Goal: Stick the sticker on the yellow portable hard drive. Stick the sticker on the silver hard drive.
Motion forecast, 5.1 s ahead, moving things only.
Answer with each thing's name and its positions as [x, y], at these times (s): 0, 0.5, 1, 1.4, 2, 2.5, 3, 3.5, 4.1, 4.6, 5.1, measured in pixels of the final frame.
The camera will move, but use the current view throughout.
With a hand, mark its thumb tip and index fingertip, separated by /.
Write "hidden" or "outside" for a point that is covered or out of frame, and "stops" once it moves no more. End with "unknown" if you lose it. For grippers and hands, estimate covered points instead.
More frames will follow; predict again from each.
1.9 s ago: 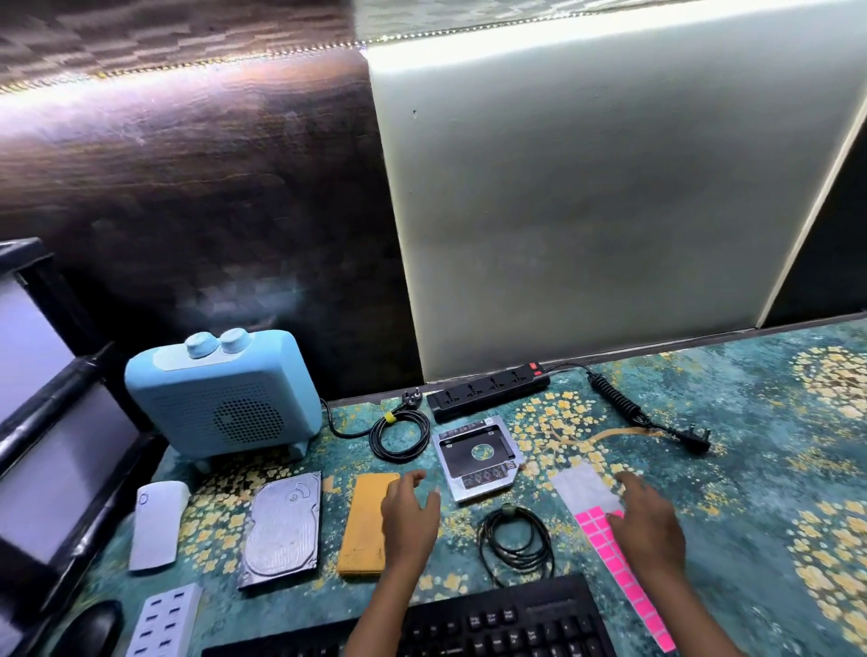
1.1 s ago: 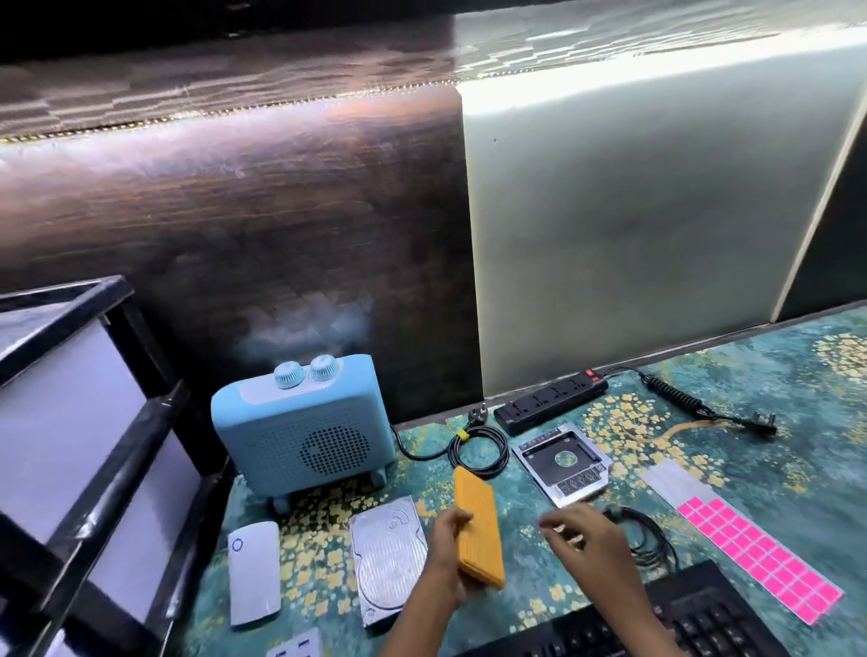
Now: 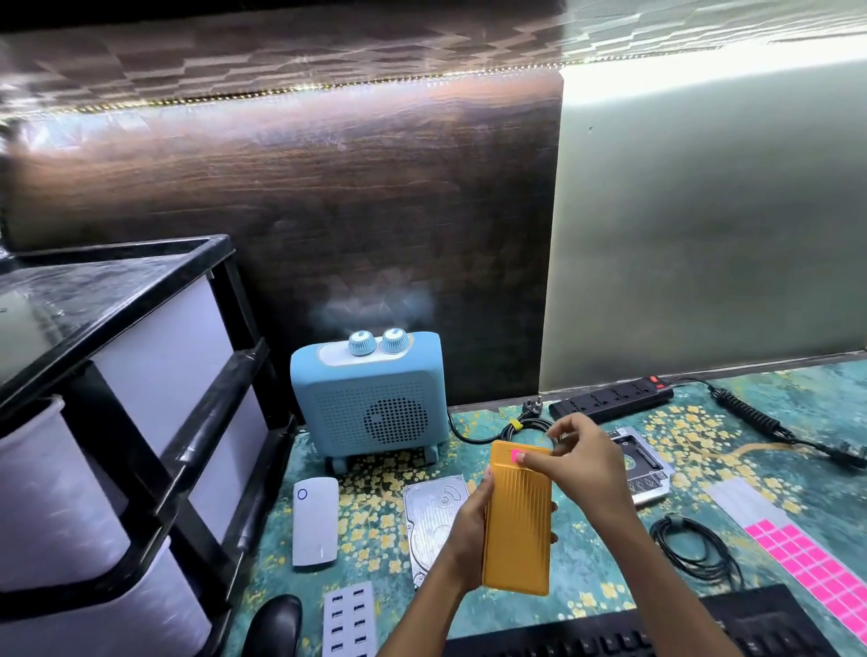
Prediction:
pink sticker sheet: [802, 558] [802, 558] [802, 558] [802, 558] [788, 550] [803, 566] [752, 496] [749, 498] [768, 508] [781, 559] [783, 545]
yellow portable hard drive: [519, 519] [520, 522] [529, 513] [541, 533] stops
left hand: [494, 466]/[545, 495] [500, 461]/[549, 490] [513, 461]/[552, 494] [558, 492]/[519, 516] [559, 494]/[500, 493] [672, 488]/[641, 465] [714, 461]/[718, 470] [718, 471]/[725, 478] [696, 468]/[702, 467] [645, 477]/[655, 477] [504, 514]/[455, 491]
right hand: [519, 453]/[545, 436] [514, 453]/[525, 417] [594, 479]/[577, 439] [706, 536]/[695, 505] [775, 555]/[791, 518] [774, 540]/[812, 528] [754, 492]/[779, 469] [740, 487]/[736, 470] [768, 488]/[796, 434] [782, 533]/[798, 487] [670, 516]/[671, 481]

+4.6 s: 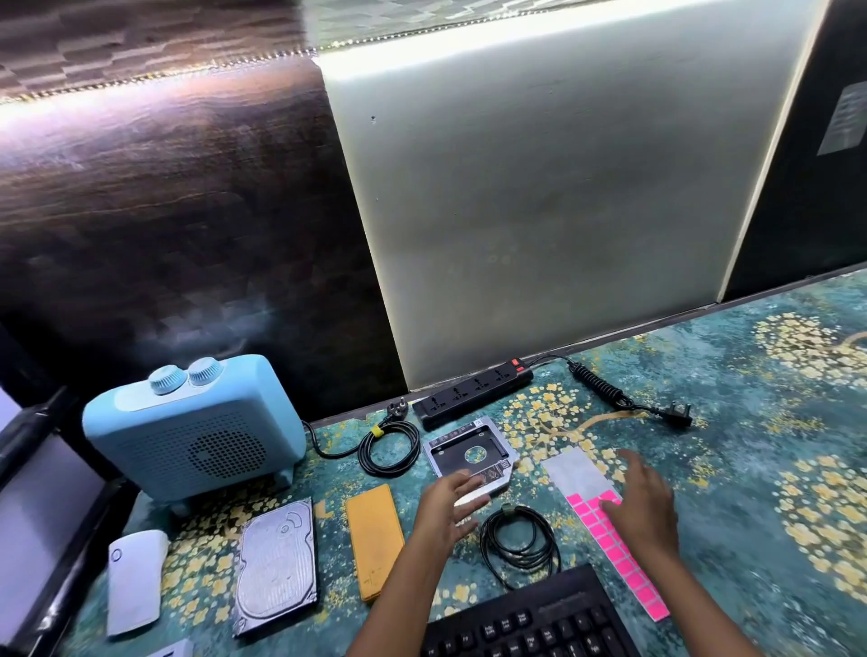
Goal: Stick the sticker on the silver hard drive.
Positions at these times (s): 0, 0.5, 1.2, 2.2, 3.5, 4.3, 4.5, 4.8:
silver hard drive: [276, 565] [270, 565] [241, 542] [214, 560] [267, 565] [273, 574] stops
small pink sticker: hidden hidden [301, 534] [197, 509] hidden hidden hidden hidden
left hand: [467, 476]/[475, 475] [334, 537]/[290, 520] [221, 523]/[267, 530] [162, 522]/[250, 503] [244, 534]/[262, 543] [310, 556]/[316, 522] [388, 526]/[391, 497] [499, 497]/[499, 479]
right hand: [602, 507]/[618, 459] [485, 515]/[489, 477] [303, 530]/[301, 516] [178, 512]/[232, 463] [290, 580]/[275, 549] [378, 534]/[374, 520] [481, 503]/[479, 489] [596, 510]/[607, 488]

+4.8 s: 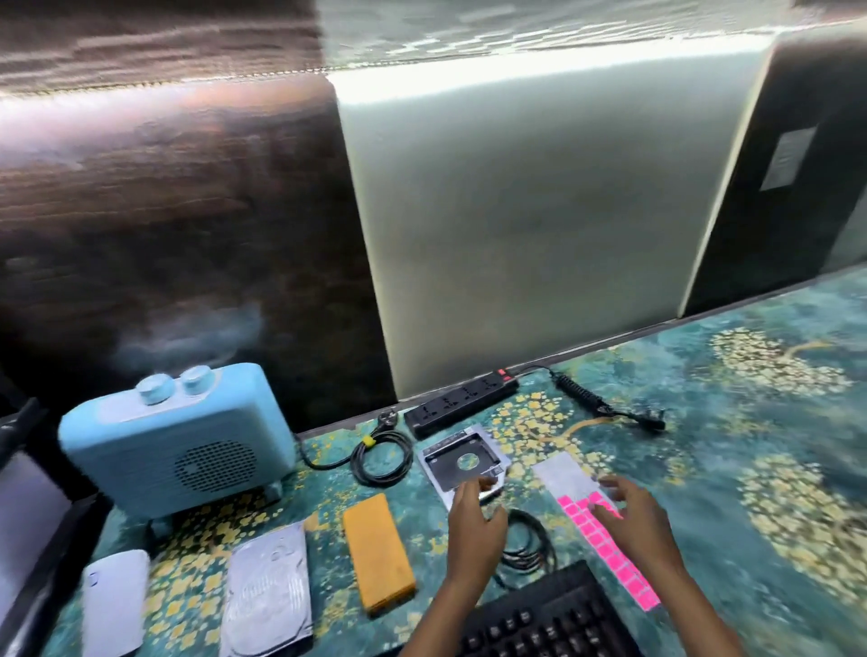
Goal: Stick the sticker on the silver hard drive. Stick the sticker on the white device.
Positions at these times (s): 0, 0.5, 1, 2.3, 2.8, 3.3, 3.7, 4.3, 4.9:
pink sticker sheet: [593, 530] [602, 527] [580, 490] [584, 489] [619, 521] [577, 517] [577, 517] hidden hidden
white device with blue ring: [114, 603] [114, 603] [114, 603] [114, 603] [114, 603] [114, 603] [114, 603] [148, 597] [146, 607]
small pink sticker: hidden hidden hidden [595, 402] hidden hidden hidden [100, 589] [74, 617]
left hand: [503, 499]/[503, 481] [545, 492]/[540, 469] [532, 454]/[537, 461] [537, 457]/[548, 458] [529, 489]/[529, 474] [412, 534]/[416, 521] [178, 583]/[168, 562] [151, 611]/[141, 605] [157, 624]/[140, 615]
right hand: [590, 508]/[598, 488] [606, 534]/[609, 495] [582, 510]/[569, 478] [568, 467]/[577, 412] [614, 498]/[609, 453] [497, 524]/[497, 492] [310, 574]/[308, 540] [152, 586]/[149, 585] [134, 608]/[120, 607]

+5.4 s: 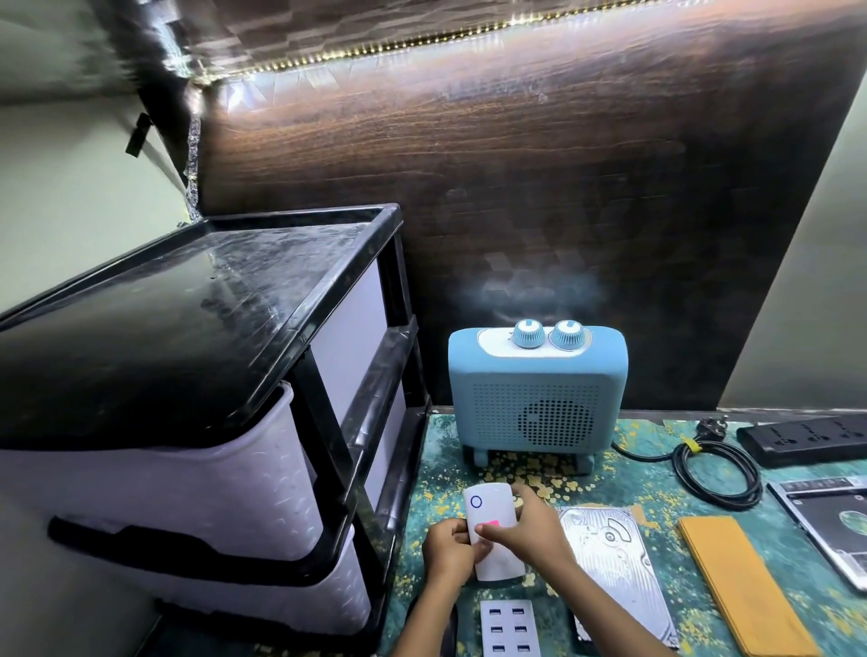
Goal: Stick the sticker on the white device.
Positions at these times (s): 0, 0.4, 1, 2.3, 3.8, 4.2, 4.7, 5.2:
white device with blue ring: [494, 532] [494, 532] [474, 519] stops
small pink sticker: [490, 526] [490, 527] [471, 514] stops
left hand: [487, 547]/[481, 539] [487, 548]/[482, 532] [470, 535]/[451, 517] outside outside outside outside outside
right hand: [476, 527]/[504, 490] [489, 519]/[499, 501] [618, 532]/[606, 513] outside outside outside outside outside

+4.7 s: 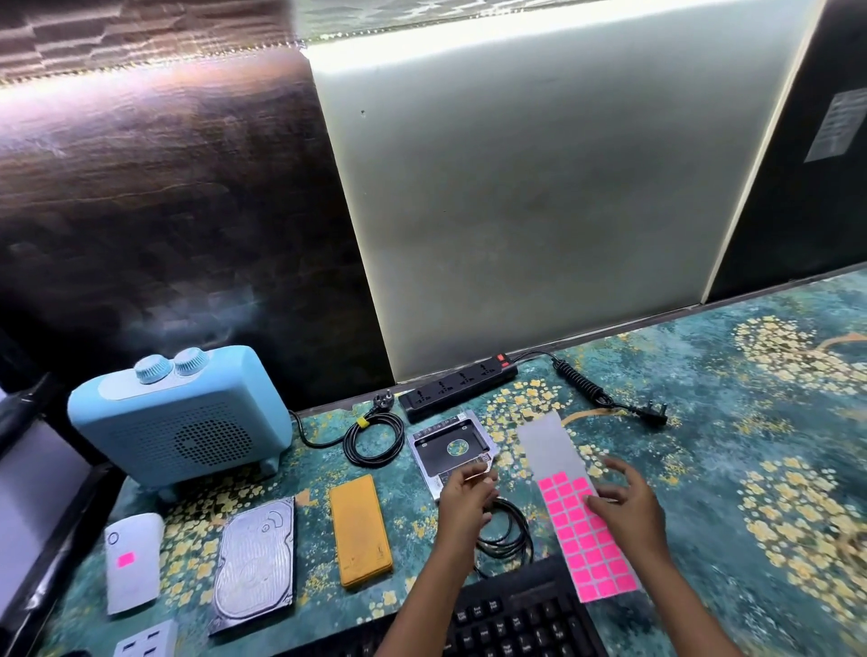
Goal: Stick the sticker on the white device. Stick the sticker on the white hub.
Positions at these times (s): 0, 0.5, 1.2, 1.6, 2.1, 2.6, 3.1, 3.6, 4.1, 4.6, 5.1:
pink sticker sheet: [576, 511] [567, 511] [491, 491] stops
white USB hub: [146, 642] [146, 642] [146, 642] outside outside outside outside outside outside outside [147, 652]
small pink sticker: hidden hidden hidden hidden [97, 649] [74, 650] [59, 653] [112, 634] hidden hidden hidden
left hand: [489, 481]/[491, 470] [446, 496]/[448, 489] [187, 604]/[178, 573] outside/[139, 614] outside/[131, 605] outside/[110, 624] outside/[108, 582] outside/[118, 615] [141, 648]/[123, 631] [171, 637]/[140, 605] [320, 571]/[321, 528]
right hand: [586, 499]/[602, 463] [557, 519]/[554, 477] [259, 573]/[254, 549] [175, 607]/[162, 596] [98, 654]/[98, 632] [66, 654]/[86, 641] outside/[67, 629] [114, 644]/[115, 602] [146, 638]/[145, 621] [201, 623]/[198, 601] [405, 557]/[407, 536]

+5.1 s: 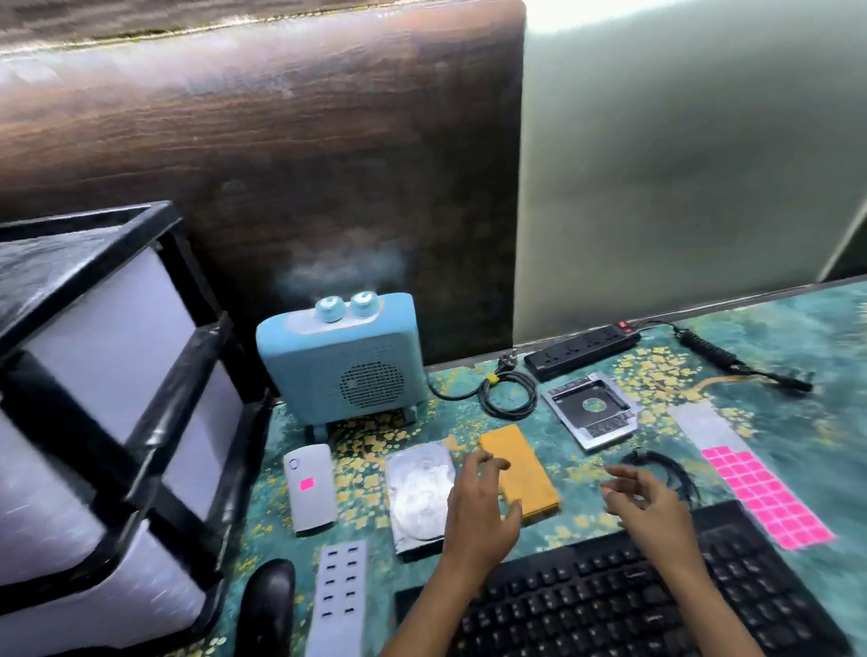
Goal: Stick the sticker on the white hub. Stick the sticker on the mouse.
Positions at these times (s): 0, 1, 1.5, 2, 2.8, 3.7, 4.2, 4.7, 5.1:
pink sticker sheet: [749, 477] [729, 428] [707, 426] [718, 440] [709, 433] [727, 454] [753, 489] [730, 471] [730, 471]
small pink sticker: hidden hidden hidden hidden hidden [740, 405] [639, 427] [546, 448] [469, 465]
left hand: [521, 496]/[509, 461] [670, 429]/[646, 413] [641, 403]/[644, 419] [643, 401]/[665, 414] [659, 408]/[683, 423] [651, 426]/[667, 433] [641, 448]/[657, 449] [538, 468]/[551, 466] [346, 519]/[325, 507]
right hand: [601, 488]/[601, 470] [726, 463]/[721, 446] [687, 423]/[695, 387] [684, 419]/[663, 404] [690, 426]/[681, 396] [721, 444]/[739, 404] [758, 483]/[761, 440] [637, 464]/[636, 433] [462, 498]/[460, 467]

